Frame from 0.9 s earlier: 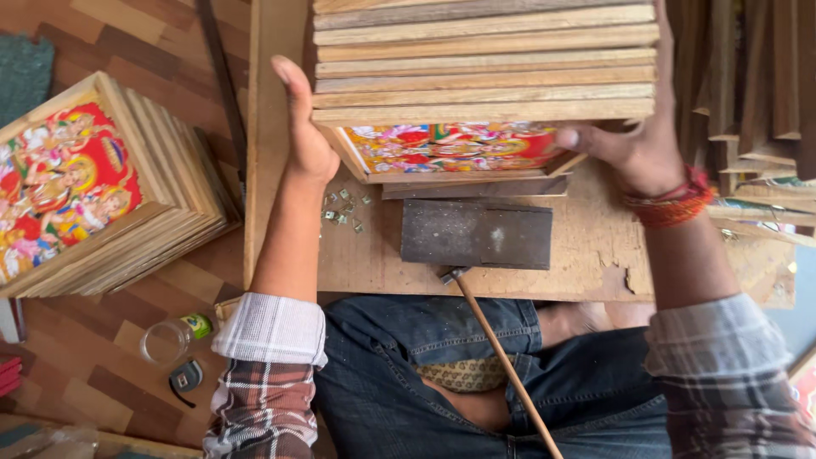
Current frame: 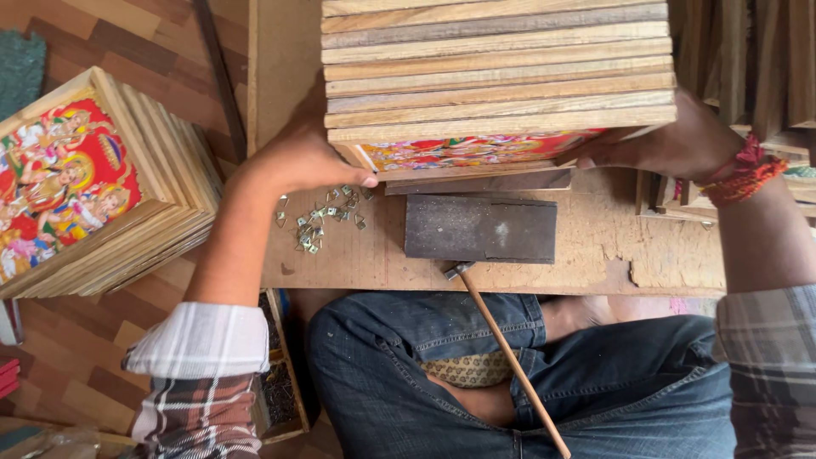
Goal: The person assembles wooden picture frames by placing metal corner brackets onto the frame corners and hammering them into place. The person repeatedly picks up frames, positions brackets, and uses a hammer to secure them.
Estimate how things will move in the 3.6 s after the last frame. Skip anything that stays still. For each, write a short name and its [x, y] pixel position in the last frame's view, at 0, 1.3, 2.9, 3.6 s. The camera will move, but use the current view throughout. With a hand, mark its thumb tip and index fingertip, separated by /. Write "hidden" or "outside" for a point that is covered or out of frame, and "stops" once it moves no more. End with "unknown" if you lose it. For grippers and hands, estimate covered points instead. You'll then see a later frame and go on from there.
stack of wooden picture frames: [497, 87] [693, 9] [693, 9] [759, 56]
single wooden frame with colorful deity picture: hidden [749, 375] outside outside
left hand: [375, 185]/[356, 61] outside outside outside
right hand: [587, 165]/[578, 98] outside unknown

